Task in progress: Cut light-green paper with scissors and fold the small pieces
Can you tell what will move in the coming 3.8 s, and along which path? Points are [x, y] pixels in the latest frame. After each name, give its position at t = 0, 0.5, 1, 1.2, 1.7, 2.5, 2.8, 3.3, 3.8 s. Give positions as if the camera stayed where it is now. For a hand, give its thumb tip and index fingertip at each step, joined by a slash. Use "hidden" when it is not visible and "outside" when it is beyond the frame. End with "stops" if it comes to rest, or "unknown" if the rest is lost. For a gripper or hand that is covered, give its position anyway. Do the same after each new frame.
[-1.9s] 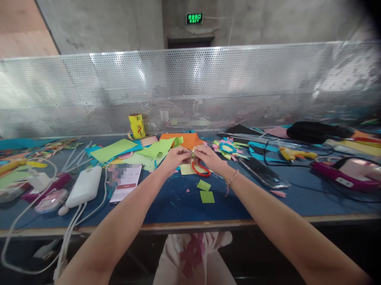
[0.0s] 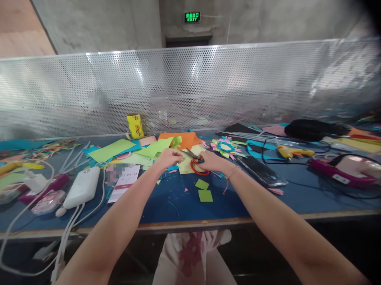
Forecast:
red-handled scissors: [196, 161] [202, 159] [213, 150] [209, 156] [207, 160] hidden hidden hidden hidden
small folded light-green paper piece: [182, 158] [182, 177] stops
small light-green paper square: [202, 184] [202, 184] [202, 184] [202, 184] [201, 180] [187, 150] [188, 148] stops
left hand: [185, 158]/[184, 159] [182, 171]/[179, 174] unknown
right hand: [198, 164]/[199, 161] [200, 163]/[203, 156] [211, 150]/[212, 146] [210, 158]/[208, 153] [204, 157]/[204, 153] [190, 154]/[190, 150] [190, 151]/[190, 152] [191, 149]/[192, 148] [190, 149]/[192, 145]

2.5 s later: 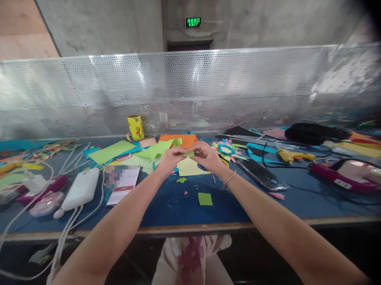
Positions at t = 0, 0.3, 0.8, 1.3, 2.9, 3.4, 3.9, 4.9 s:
red-handled scissors: hidden hidden hidden hidden [206, 156] [193, 159] [192, 159] [196, 153]
small light-green paper square: [187, 153] [188, 150] [188, 150] [188, 150] [177, 144] stops
left hand: [188, 156]/[189, 152] [189, 155]/[188, 151] [189, 153]/[185, 152] [190, 152]/[185, 149] [179, 146]/[175, 145] [176, 144]/[172, 142] [177, 144]/[174, 142] [176, 145]/[170, 139]
right hand: [190, 157]/[190, 153] [191, 154]/[190, 154] [191, 152]/[192, 151] [190, 152]/[192, 148] [199, 153]/[206, 157] [185, 161]/[191, 163] [184, 159]/[189, 164] [188, 152]/[193, 161]

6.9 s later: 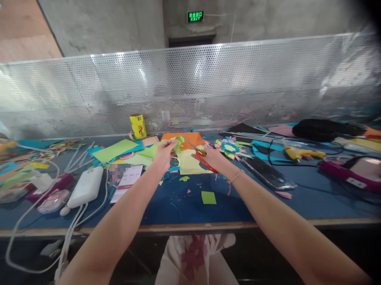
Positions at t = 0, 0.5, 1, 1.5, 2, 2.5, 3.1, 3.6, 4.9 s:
small light-green paper square: [178, 143] [189, 151] [190, 151] [191, 151] [192, 150] [192, 150] [191, 152] stops
left hand: [179, 141]/[177, 143] [189, 148]/[187, 149] [189, 149]/[188, 151] [190, 149]/[189, 152] [189, 153]/[192, 151] [193, 152]/[192, 150] [190, 153]/[187, 150] [191, 150]/[186, 148] [188, 148]/[186, 150]
right hand: [194, 156]/[201, 159] [190, 151]/[189, 154] [192, 150]/[192, 150] [193, 148]/[191, 150] [190, 149]/[193, 154] [192, 149]/[197, 153] [193, 153]/[193, 151] [191, 151]/[191, 151] [190, 155]/[187, 150]

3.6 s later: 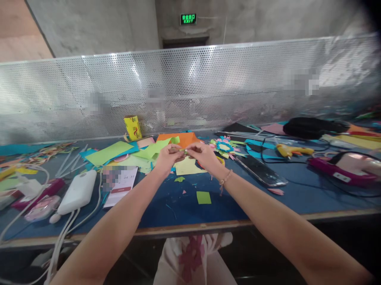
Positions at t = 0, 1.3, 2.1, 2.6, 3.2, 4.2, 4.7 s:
red-handled scissors: hidden [195, 155] hidden hidden hidden hidden [200, 163]

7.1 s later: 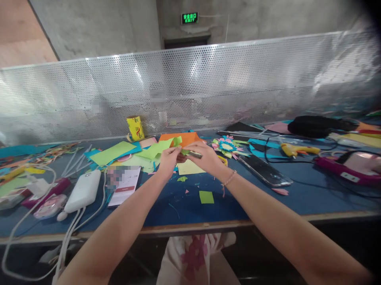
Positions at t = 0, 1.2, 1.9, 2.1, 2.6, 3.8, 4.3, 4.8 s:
red-handled scissors: [196, 156] [203, 163] hidden hidden hidden [207, 162] [203, 163] [203, 163]
left hand: [184, 146]/[184, 152] [188, 153]/[187, 150] [185, 154]/[189, 152] [187, 153]/[189, 152] [190, 154]/[187, 153] [186, 151]/[185, 153] [190, 153]/[188, 154] [188, 150]/[187, 155]
right hand: [188, 155]/[183, 149] [192, 151]/[191, 148] [189, 151]/[189, 149] [189, 152]/[188, 151] [188, 152]/[187, 150] [199, 145]/[200, 148] [190, 149]/[192, 154] [190, 152]/[191, 152]

